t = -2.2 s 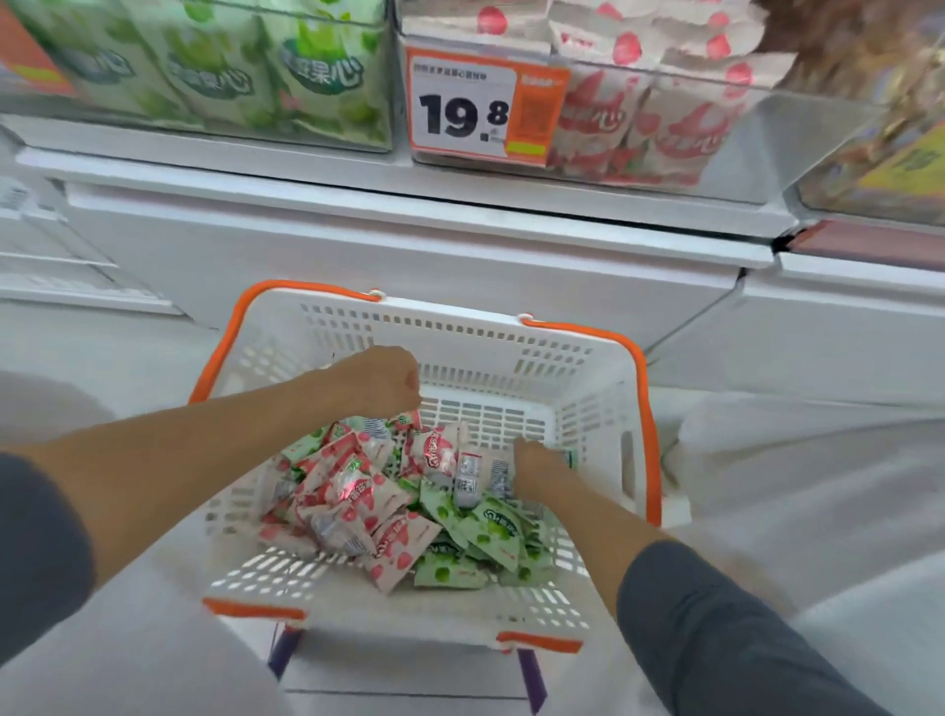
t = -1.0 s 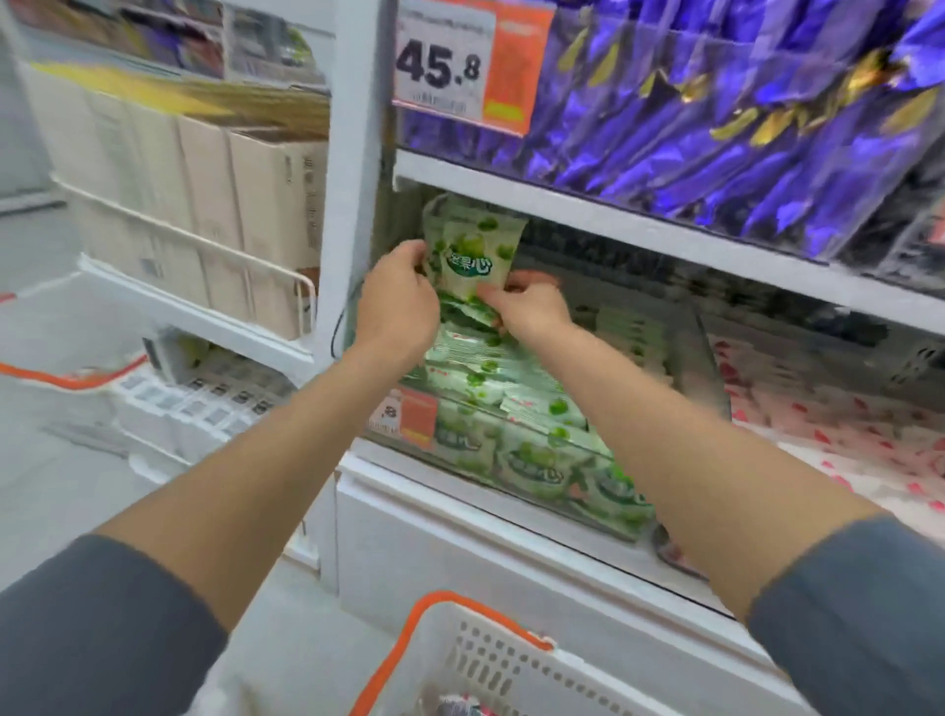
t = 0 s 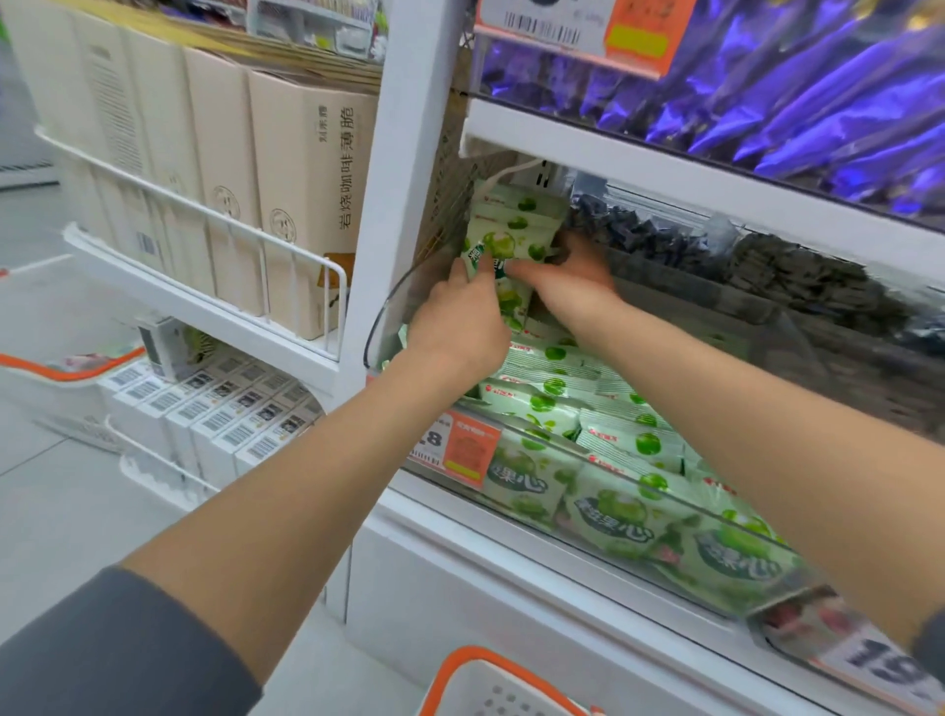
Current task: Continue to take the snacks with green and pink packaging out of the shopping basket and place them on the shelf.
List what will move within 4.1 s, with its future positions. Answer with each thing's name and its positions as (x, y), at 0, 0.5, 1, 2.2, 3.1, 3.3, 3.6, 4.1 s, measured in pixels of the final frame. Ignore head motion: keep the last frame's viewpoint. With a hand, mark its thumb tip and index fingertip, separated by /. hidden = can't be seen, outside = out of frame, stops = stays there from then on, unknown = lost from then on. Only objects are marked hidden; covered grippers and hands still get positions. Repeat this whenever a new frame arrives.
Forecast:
green snack packet: (509, 248) (511, 238) (515, 236) (509, 245) (527, 211) stops
left hand: (484, 313)/(481, 246) (474, 310)/(488, 267) (482, 312)/(498, 238) (478, 312)/(476, 260) outside outside outside outside
right hand: (505, 253)/(532, 239) (500, 274)/(536, 255) (497, 260)/(526, 246) (514, 268)/(540, 268) outside outside outside outside

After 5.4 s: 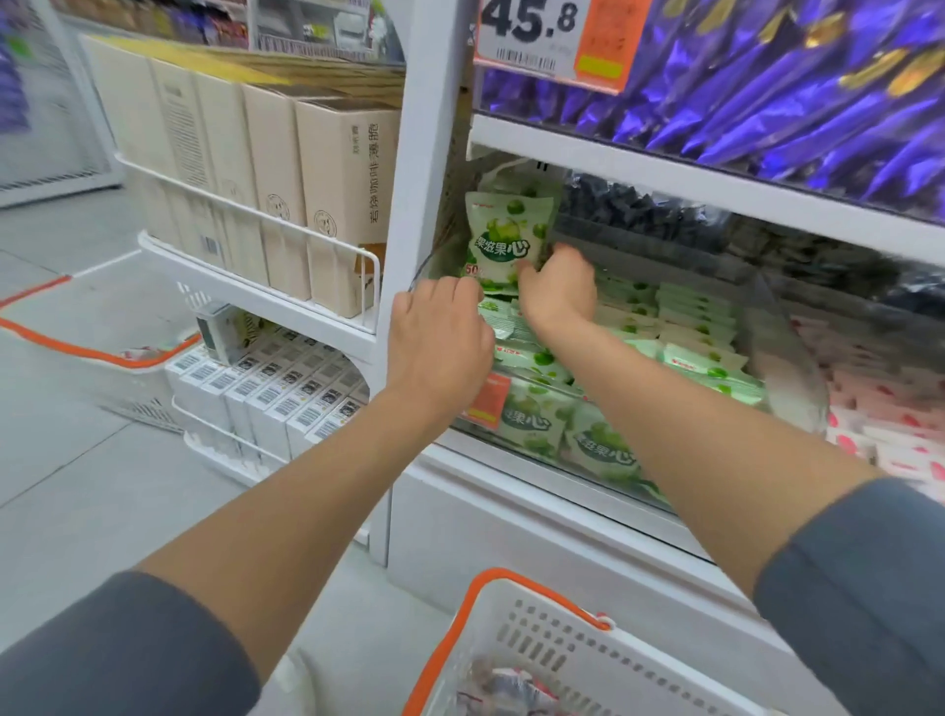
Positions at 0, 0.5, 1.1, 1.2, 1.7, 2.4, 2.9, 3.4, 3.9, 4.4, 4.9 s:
green snack packet: (506, 241) (505, 245) (505, 235) (502, 240) (521, 212) stops
green snack packet: outside outside outside outside outside outside outside (666, 463) (528, 229) (513, 240) (504, 242)
left hand: (471, 314)/(473, 298) (473, 316)/(471, 299) (475, 314)/(473, 299) (475, 313)/(473, 298) (507, 334)/(512, 312) outside outside (631, 416)/(603, 453) (471, 267)/(485, 240) (481, 301)/(494, 248) (478, 300)/(475, 246)
right hand: (530, 259)/(538, 267) (516, 263)/(536, 270) (507, 254)/(540, 249) (502, 258)/(533, 251) (547, 296)/(563, 252) outside outside (629, 469)/(643, 493) (515, 255)/(535, 258) (516, 263)/(529, 265) (519, 254)/(522, 275)

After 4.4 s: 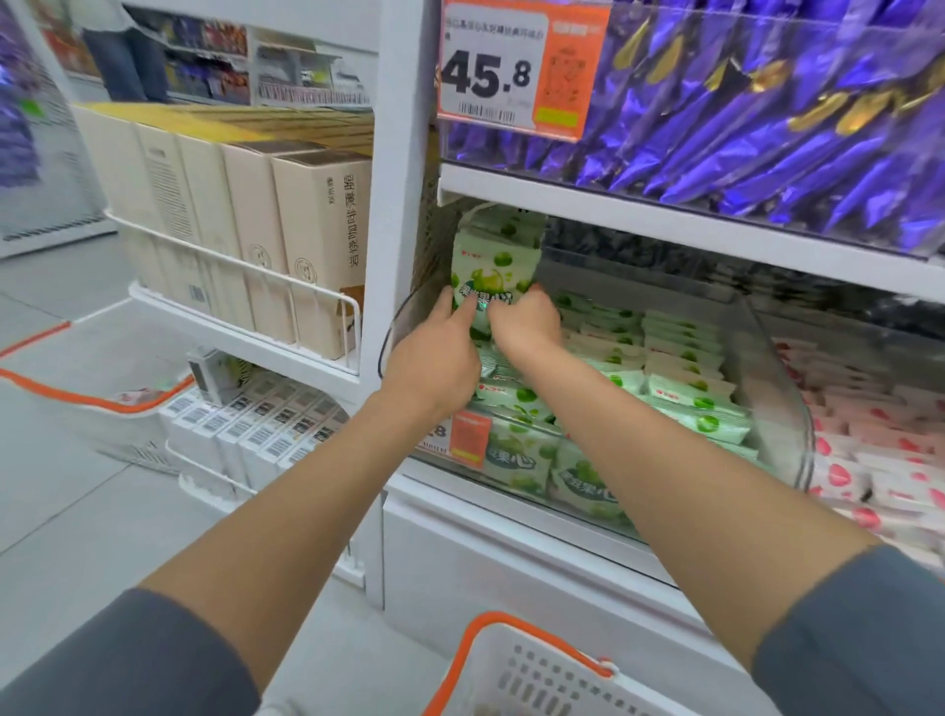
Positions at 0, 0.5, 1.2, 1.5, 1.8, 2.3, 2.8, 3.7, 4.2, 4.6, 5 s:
green snack packet: outside outside outside outside outside outside (661, 657) (484, 295) (468, 293) (466, 295) (469, 306)
left hand: (463, 339)/(474, 285) (460, 338)/(456, 285) (484, 337)/(481, 308) (609, 524)/(606, 541) outside outside (644, 629)/(638, 647) (432, 351)/(468, 291) (437, 363)/(441, 299) (436, 361)/(442, 296) (579, 528)/(586, 535)
right hand: (498, 299)/(512, 299) (500, 290)/(505, 310) (545, 331)/(531, 322) (652, 595)/(633, 582) outside outside (668, 617)/(656, 640) (490, 298)/(508, 296) (484, 317)/(504, 309) (490, 320)/(493, 312) (608, 563)/(589, 546)

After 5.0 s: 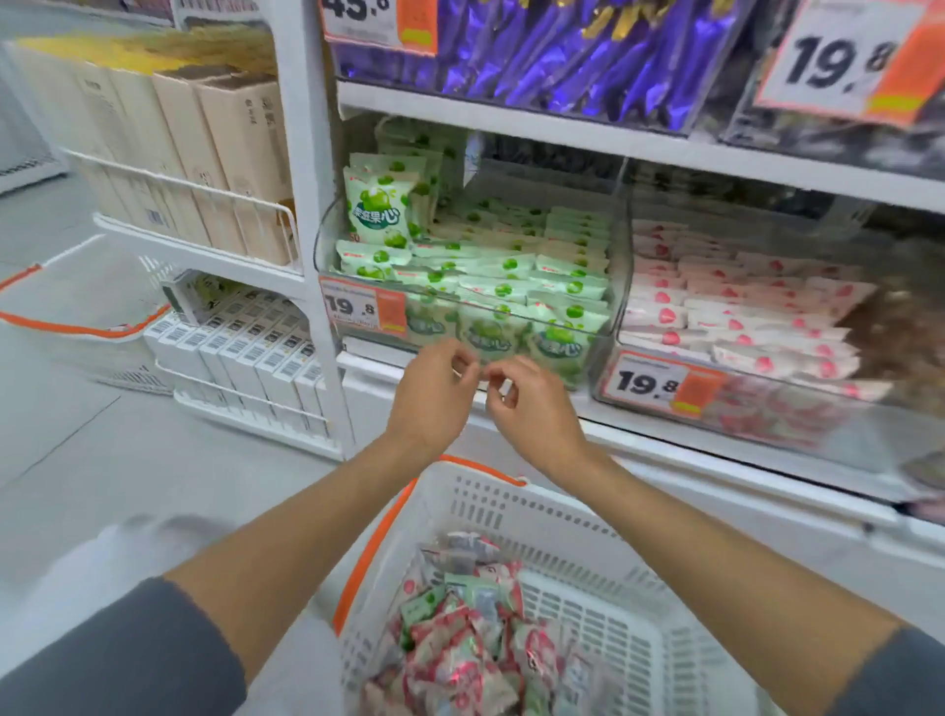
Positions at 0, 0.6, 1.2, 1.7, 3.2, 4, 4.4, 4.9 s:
pink snack packet: (583, 683) (589, 706) (633, 475) (749, 446) (832, 319) (888, 322) hidden hidden
pink snack packet: (534, 651) (534, 651) (534, 651) (534, 651) (534, 651) (534, 651) (535, 650) (575, 535)
left hand: (472, 366)/(477, 371) (524, 563)/(523, 573) (635, 516)/(638, 515) (729, 457)/(721, 475) (819, 328)/(802, 297) (637, 446)/(638, 458) (514, 545)/(510, 555) (575, 580)/(573, 539)
right hand: (494, 389)/(481, 380) outside/(610, 701) (662, 454)/(656, 455) (756, 451)/(747, 434) (818, 302)/(830, 304) (673, 443)/(659, 441) (566, 645)/(565, 652) (587, 532)/(598, 541)

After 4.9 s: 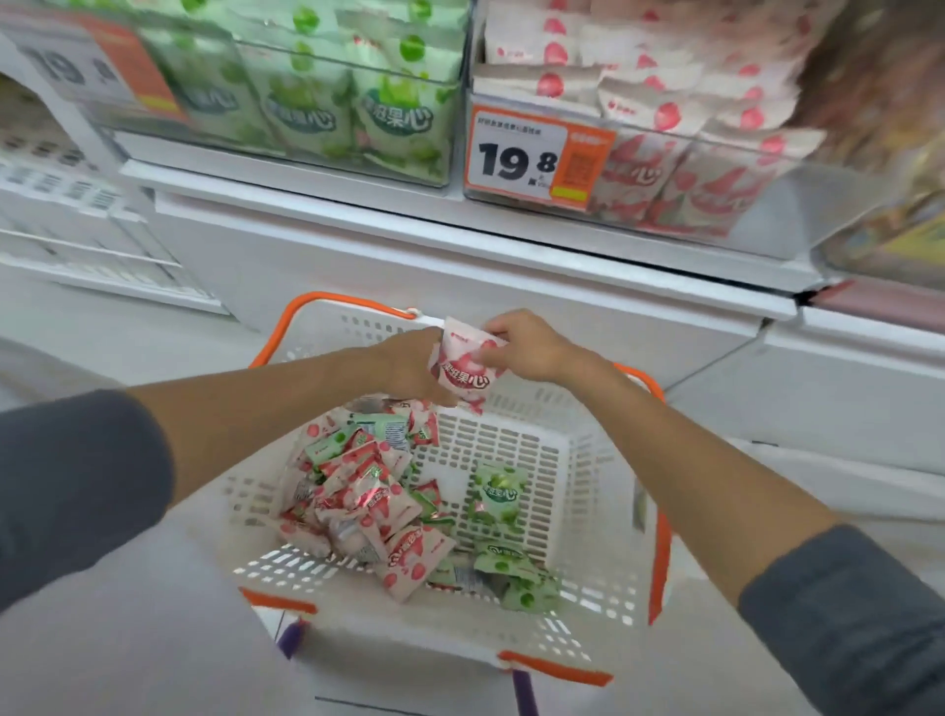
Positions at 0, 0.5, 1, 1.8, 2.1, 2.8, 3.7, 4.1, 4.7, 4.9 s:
pink snack packet: (468, 362) (774, 155) outside (797, 61) (798, 64) (791, 53) (810, 51) stops
pink snack packet: (418, 422) (418, 422) (418, 422) (418, 422) (418, 422) (418, 422) (418, 422) (418, 422) (425, 413) (458, 406)
left hand: (458, 405)/(462, 366) (703, 267)/(689, 197) (743, 75)/(729, 26) (738, 72)/(741, 18) (736, 74)/(740, 17) (734, 76)/(739, 20) (621, 157)/(612, 171) (380, 375)/(378, 386) (362, 415)/(353, 426) (399, 399)/(379, 414)
right hand: (474, 357)/(487, 365) (732, 203)/(746, 163) (908, 5)/outside (786, 78)/(792, 46) (800, 77)/(798, 52) (756, 63)/(788, 28) (669, 138)/(654, 129) (481, 434)/(476, 423) (434, 429)/(433, 433) (473, 416)/(476, 412)

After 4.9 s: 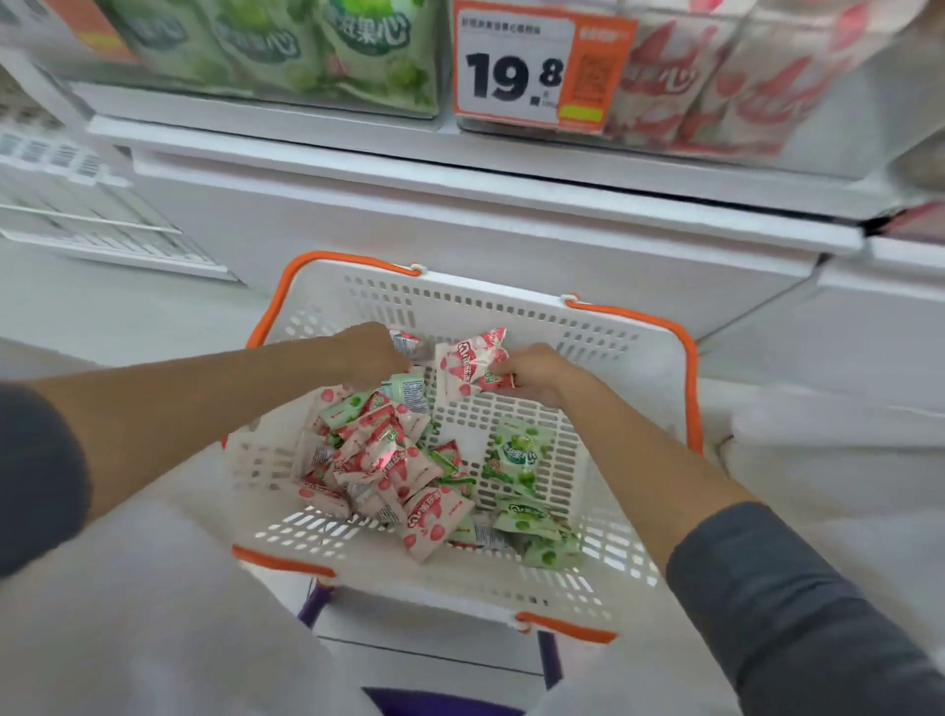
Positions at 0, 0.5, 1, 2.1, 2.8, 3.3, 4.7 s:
pink snack packet: (471, 366) (546, 266) (632, 103) outside outside hidden outside
left hand: (407, 361)/(387, 378) (508, 180)/(482, 264) (576, 136)/(553, 142) outside outside outside (489, 356)/(483, 342)
right hand: (488, 375)/(491, 371) (623, 204)/(590, 276) (609, 186)/(624, 147) outside outside outside (508, 334)/(506, 304)

